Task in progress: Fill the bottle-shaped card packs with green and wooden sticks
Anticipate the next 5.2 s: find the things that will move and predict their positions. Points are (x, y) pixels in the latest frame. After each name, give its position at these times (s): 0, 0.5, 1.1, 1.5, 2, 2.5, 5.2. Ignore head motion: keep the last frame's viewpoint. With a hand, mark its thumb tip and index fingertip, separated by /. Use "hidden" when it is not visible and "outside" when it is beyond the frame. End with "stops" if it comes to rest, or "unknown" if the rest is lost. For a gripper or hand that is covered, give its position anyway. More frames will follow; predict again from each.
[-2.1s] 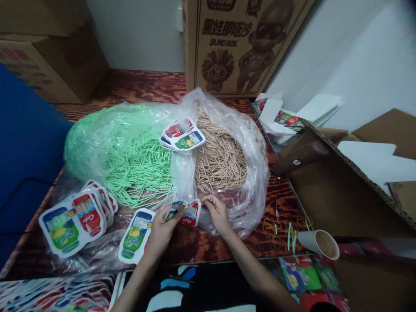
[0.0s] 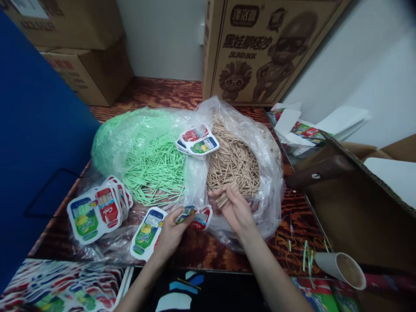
bottle-shaped card pack: (194, 217) (196, 220) (198, 220) (193, 215) (186, 213) (104, 223) hidden
thick stack of filled card packs: (99, 209) (99, 209) (99, 209) (99, 209) (99, 209) (99, 209) (96, 228)
small bunch of wooden sticks: (225, 196) (210, 200) (213, 199) (202, 205) hidden hidden hidden
left hand: (195, 215)/(195, 216) (196, 216)/(195, 217) (198, 217)/(195, 221) (195, 214)/(196, 211) (188, 212)/(191, 208) (105, 225)/(110, 219) (97, 235)/(84, 222)
right hand: (226, 187)/(223, 190) (209, 194)/(207, 198) (214, 189)/(212, 195) (205, 208)/(201, 202) (199, 213)/(194, 214) (123, 196)/(121, 195) (107, 247)/(109, 202)

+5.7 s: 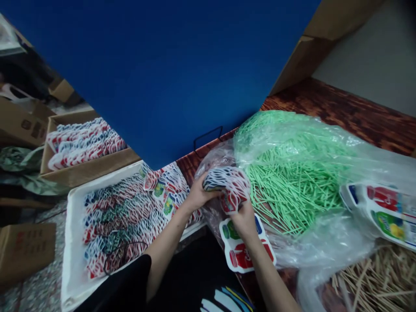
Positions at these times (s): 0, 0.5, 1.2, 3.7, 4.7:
thick stack of filled card packs: (227, 185) (183, 183) (157, 190) (160, 193) (165, 192)
left hand: (224, 194)/(220, 174) (175, 191)/(180, 173) (153, 198)/(154, 189) (162, 210)/(151, 191) (243, 232)/(241, 217)
right hand: (225, 201)/(230, 185) (181, 211)/(189, 192) (166, 231)/(166, 219) (159, 253)/(158, 242) (269, 239)/(264, 234)

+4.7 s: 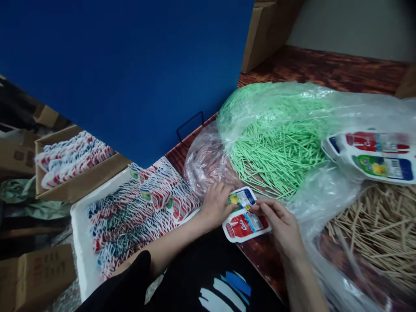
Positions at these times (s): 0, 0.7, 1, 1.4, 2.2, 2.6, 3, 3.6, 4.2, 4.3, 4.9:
small stack of empty card packs: (246, 217) (247, 218) (250, 225) (266, 235) (258, 211) stops
bottle-shaped card pack: (246, 215) (242, 216) (245, 219) (245, 219) (241, 202) (229, 169) (220, 158) (231, 170) (212, 154) (213, 155) (215, 157)
left hand: (239, 206)/(235, 192) (233, 192)/(233, 196) (238, 197)/(233, 201) (239, 196)/(235, 204) (232, 183)/(229, 192) (222, 157)/(223, 162) (212, 154)/(213, 159) (221, 159)/(221, 162) (215, 148)/(211, 154) stops
right hand: (262, 204)/(258, 202) (269, 228)/(269, 209) (267, 231)/(264, 211) (283, 227)/(278, 216) (243, 150)/(242, 147) (243, 146)/(243, 145) (227, 145)/(226, 140) (227, 147)/(226, 144) (225, 154)/(224, 143) (230, 157)/(227, 147) (251, 170)/(245, 162)

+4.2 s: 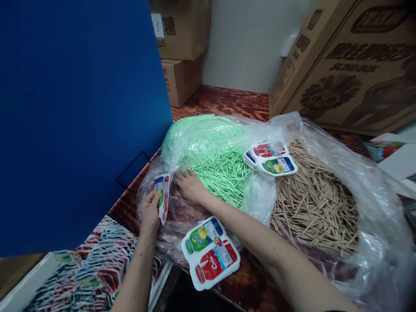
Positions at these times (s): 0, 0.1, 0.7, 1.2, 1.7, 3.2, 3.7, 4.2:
bottle-shaped card pack: (162, 197) (163, 197) (167, 198) (212, 251) (212, 254) (218, 265) (216, 269) (201, 247)
small bunch of green sticks: hidden hidden hidden hidden hidden hidden (233, 203) (226, 217)
left hand: (162, 191)/(161, 196) (162, 192)/(161, 196) (161, 194)/(162, 196) (201, 225)/(201, 234) (202, 231)/(201, 239) (222, 236)/(223, 241) (206, 241)/(205, 249) (189, 229)/(189, 232)
right hand: (176, 189)/(173, 179) (182, 191)/(177, 181) (203, 199)/(196, 192) (224, 210)/(220, 210) (215, 194)/(212, 196) (224, 173)/(224, 175) (226, 191)/(224, 192) (223, 218)/(218, 221)

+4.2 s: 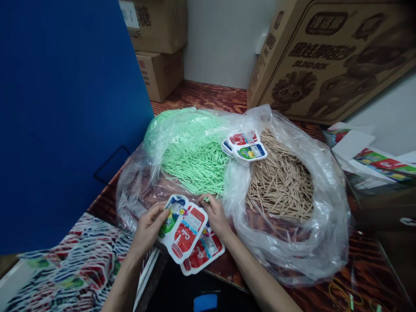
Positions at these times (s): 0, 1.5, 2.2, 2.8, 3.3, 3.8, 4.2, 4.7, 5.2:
bottle-shaped card pack: (182, 227) (164, 212) (164, 211) (169, 211) (171, 210) (173, 209) (175, 210) (177, 213) (178, 215)
small bunch of green sticks: (206, 199) (194, 181) (211, 189) (209, 199) stops
left hand: (170, 212)/(171, 216) (150, 208)/(150, 209) (149, 210)/(148, 211) (155, 210)/(153, 211) (157, 208)/(156, 209) (159, 207)/(157, 209) (159, 208)/(159, 208) (160, 208)/(161, 206) (161, 210)/(163, 210)
right hand: (203, 201)/(199, 204) (198, 183)/(193, 183) (205, 187)/(205, 184) (205, 198)/(201, 201) stops

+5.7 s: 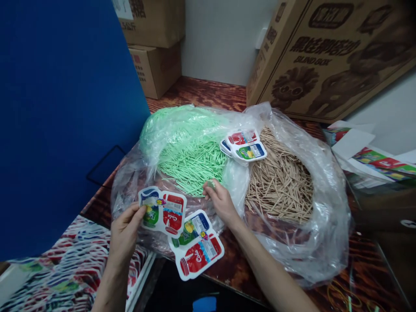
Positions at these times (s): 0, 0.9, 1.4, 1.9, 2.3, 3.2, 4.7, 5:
bottle-shaped card pack: (162, 211) (210, 231) (247, 260) (278, 249) (262, 276) (257, 220) (247, 188) (236, 194)
small bunch of green sticks: (211, 186) (219, 180) (260, 212) hidden hidden hidden hidden hidden
small bunch of wooden sticks: hidden hidden hidden hidden hidden hidden (288, 198) (266, 210)
left hand: (145, 210)/(147, 208) (189, 216)/(193, 219) (226, 231)/(229, 237) (258, 223)/(260, 221) (263, 284)/(258, 269) (264, 219)/(259, 211) (258, 186)/(256, 179) (247, 191)/(244, 186)
right hand: (205, 188)/(203, 191) (214, 174)/(216, 172) (253, 202)/(243, 207) (285, 232)/(279, 225) (267, 252)/(275, 267) (263, 190)/(257, 192) (283, 192)/(277, 188) (262, 210)/(259, 205)

